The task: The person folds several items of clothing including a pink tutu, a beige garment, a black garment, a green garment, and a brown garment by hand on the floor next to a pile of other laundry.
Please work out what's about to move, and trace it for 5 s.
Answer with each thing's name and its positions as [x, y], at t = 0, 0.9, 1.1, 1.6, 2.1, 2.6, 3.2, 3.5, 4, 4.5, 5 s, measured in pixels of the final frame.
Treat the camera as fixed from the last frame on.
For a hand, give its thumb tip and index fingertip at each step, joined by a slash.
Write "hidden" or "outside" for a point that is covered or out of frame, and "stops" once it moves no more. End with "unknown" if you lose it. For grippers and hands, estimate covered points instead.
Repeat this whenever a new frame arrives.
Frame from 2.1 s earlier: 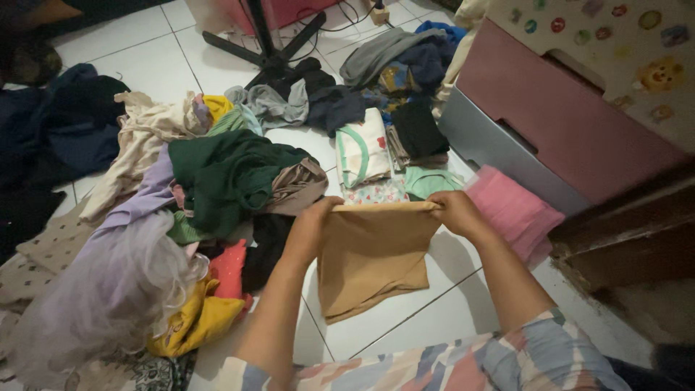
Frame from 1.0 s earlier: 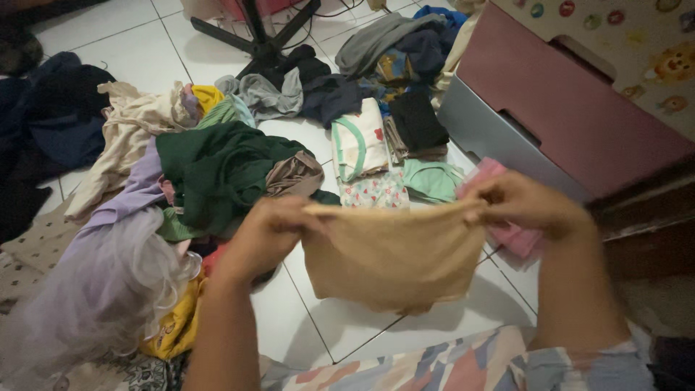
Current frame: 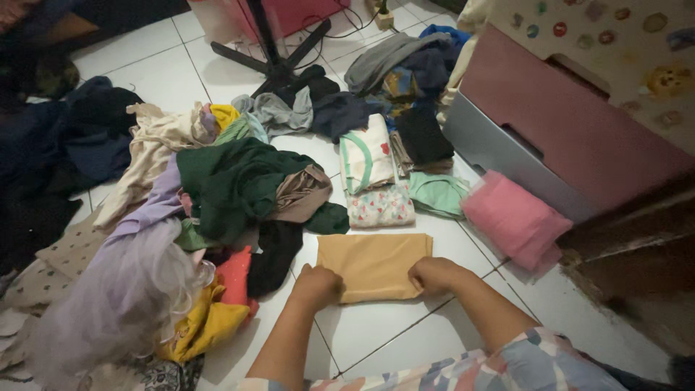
tan garment: [375, 266] [372, 258] [399, 229] [368, 269] [370, 265] [367, 285] [363, 284] [362, 280] [359, 265] [364, 267] [346, 260]
left hand: [336, 294]/[334, 294] [343, 293]/[338, 280] [352, 275]/[350, 257] [323, 261]/[326, 274] [332, 265]/[333, 261] [346, 279]/[343, 270] [339, 291]/[337, 278] [325, 290]/[323, 284] [332, 292]/[341, 275] [350, 272]/[341, 272] [339, 257]/[336, 260]
right hand: [427, 295]/[425, 289] [399, 244]/[400, 230] [411, 213]/[416, 201] [337, 315]/[334, 309] [335, 308]/[340, 302] [377, 272]/[379, 266] [355, 293]/[355, 276] [342, 310]/[342, 287] [367, 304]/[353, 280] [381, 262]/[377, 256] [362, 271]/[356, 249]

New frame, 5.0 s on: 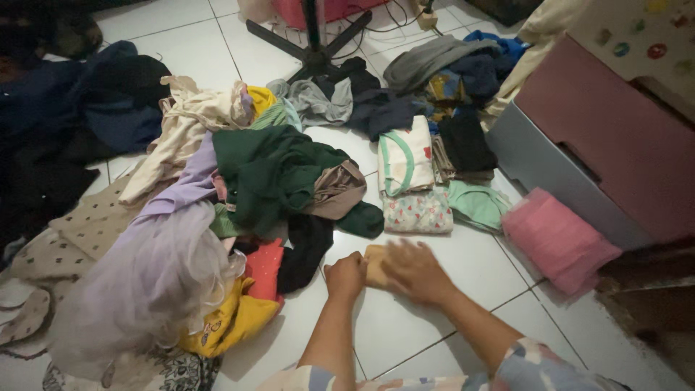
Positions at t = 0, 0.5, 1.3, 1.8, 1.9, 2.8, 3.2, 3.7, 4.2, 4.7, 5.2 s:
tan garment: [380, 267] [352, 271] [363, 189] stops
black leggings: [305, 250] [305, 250] [287, 254] [358, 341] [440, 319] [452, 264] [450, 308] [467, 281] [443, 288] [469, 258] [458, 264]
left hand: [366, 262]/[361, 265] [313, 230]/[313, 216] [288, 253]/[258, 230] [315, 262]/[316, 249] [398, 270]/[404, 257] [411, 245]/[416, 227] [419, 242]/[436, 255] [420, 247]/[434, 247] [426, 272]/[420, 245] [411, 269]/[407, 245] [437, 261]/[429, 240]
right hand: [392, 280]/[388, 257] [348, 300]/[355, 260] [371, 242]/[377, 214] [452, 304]/[430, 279] [464, 284]/[429, 272] [496, 245]/[462, 230] [502, 237]/[438, 250] [563, 235]/[495, 218] [473, 244]/[450, 241] [528, 220]/[523, 205] [453, 312]/[455, 230]

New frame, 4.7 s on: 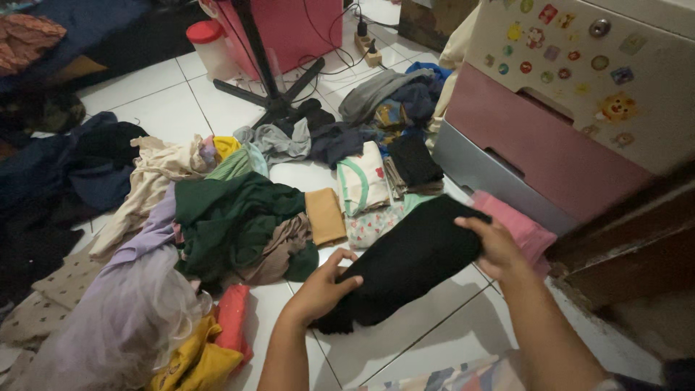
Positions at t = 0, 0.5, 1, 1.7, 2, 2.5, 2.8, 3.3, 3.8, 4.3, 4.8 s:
black leggings: [404, 263] [365, 267] [341, 294] [369, 300] [367, 295] [368, 291] [351, 297] [347, 292] [369, 287] stops
left hand: [359, 281]/[355, 261] [367, 268]/[365, 252] [296, 279]/[321, 250] [274, 296]/[274, 292] [282, 291]/[264, 286] [294, 282]/[291, 292] [289, 283]/[288, 294] [293, 275]/[277, 284] [343, 276]/[320, 264] [355, 289]/[332, 266] [366, 284]/[352, 269]
right hand: [457, 222]/[454, 210] [374, 309]/[376, 238] [396, 332]/[381, 320] [450, 264]/[455, 263] [437, 261]/[452, 252] [434, 243]/[445, 232] [392, 267]/[402, 252] [393, 272]/[398, 255] [388, 277]/[396, 258] [387, 275]/[391, 258] [376, 279]/[381, 261]

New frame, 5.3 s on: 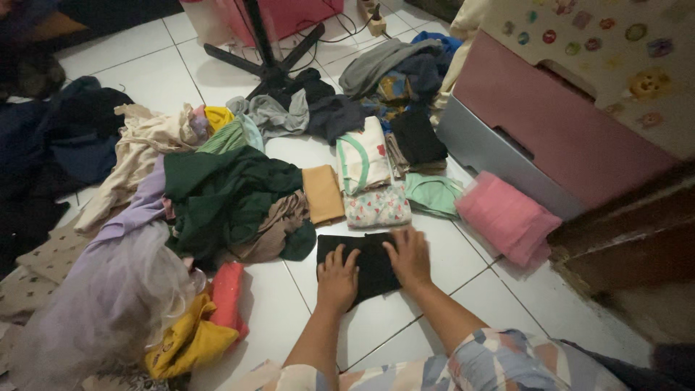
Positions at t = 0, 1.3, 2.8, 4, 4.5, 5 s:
black leggings: [369, 265] [382, 255] [389, 273] [392, 267] [384, 267] [361, 270]
left hand: [357, 270]/[355, 251] [359, 264]/[349, 239] [370, 250]/[368, 248] [382, 274]/[377, 259] [345, 244]/[363, 250] [348, 260]/[327, 268]
right hand: [378, 251]/[386, 234] [402, 229]/[410, 220] [430, 234]/[437, 226] [410, 260]/[442, 235] [360, 272]/[363, 244] [359, 290]/[355, 258]

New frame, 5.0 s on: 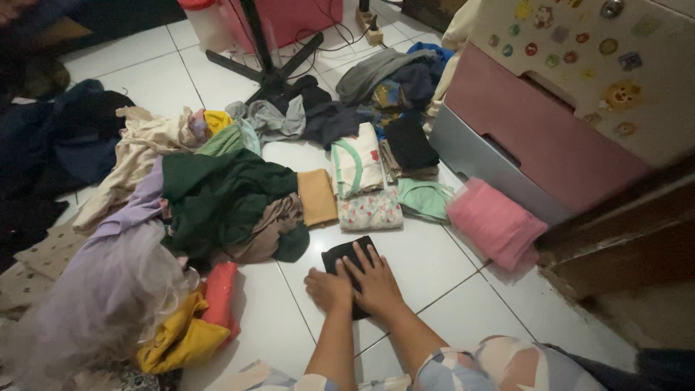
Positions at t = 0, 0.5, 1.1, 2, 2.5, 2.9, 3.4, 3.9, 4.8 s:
black leggings: [350, 269] [361, 276] [384, 221] [374, 204] [387, 232] [382, 236] [367, 221] [373, 211] [382, 195]
stack of folded black and brown clothes: [409, 146] [409, 146] [409, 146] [402, 130] [387, 180] [389, 192] [374, 181] [401, 183] [410, 190]
left hand: [337, 260]/[317, 267] [345, 254]/[337, 257] [367, 219]/[372, 214] [359, 199]/[357, 196] [362, 206]/[365, 200] [355, 201]/[368, 202] [361, 200]/[353, 193] [381, 206]/[382, 192] [387, 203]/[374, 189]
right hand: [347, 288]/[344, 257] [366, 257]/[369, 242] [416, 169]/[416, 177] [408, 130]/[412, 135] [408, 176]/[395, 177] [406, 193]/[399, 192] [384, 185]/[401, 156] [427, 189]/[422, 189] [426, 174]/[423, 181]

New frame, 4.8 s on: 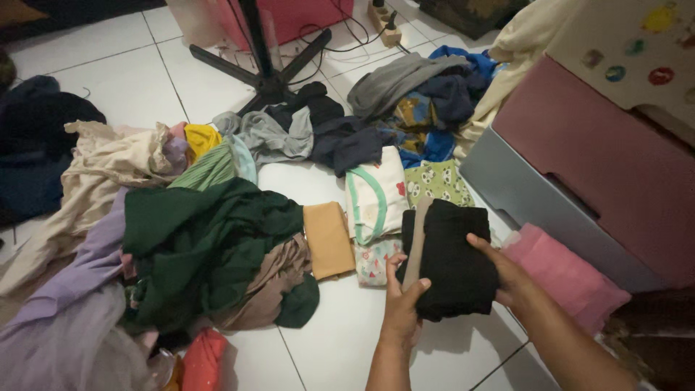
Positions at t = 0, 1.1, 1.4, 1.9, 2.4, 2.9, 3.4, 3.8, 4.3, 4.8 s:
stack of folded black and brown clothes: [451, 258] [447, 184] [435, 177] stops
dark green garment: [204, 250] [204, 250] [204, 250] [198, 251] [188, 320] stops
light green ribbed garment: [207, 171] [207, 171] [207, 171] [207, 171] [207, 171] [220, 206] [303, 242] outside outside outside
left hand: [426, 284]/[405, 256] [444, 265]/[437, 246] [412, 249]/[407, 231] [172, 268]/[143, 269] [125, 303]/[102, 306] [142, 296]/[112, 302] [263, 266]/[246, 252] unknown
right hand: [472, 238]/[460, 237] [461, 169]/[460, 150] [446, 151]/[450, 131] [215, 253]/[220, 227] [193, 246]/[201, 213] [235, 197]/[235, 196] [356, 256]/[332, 235] outside unknown

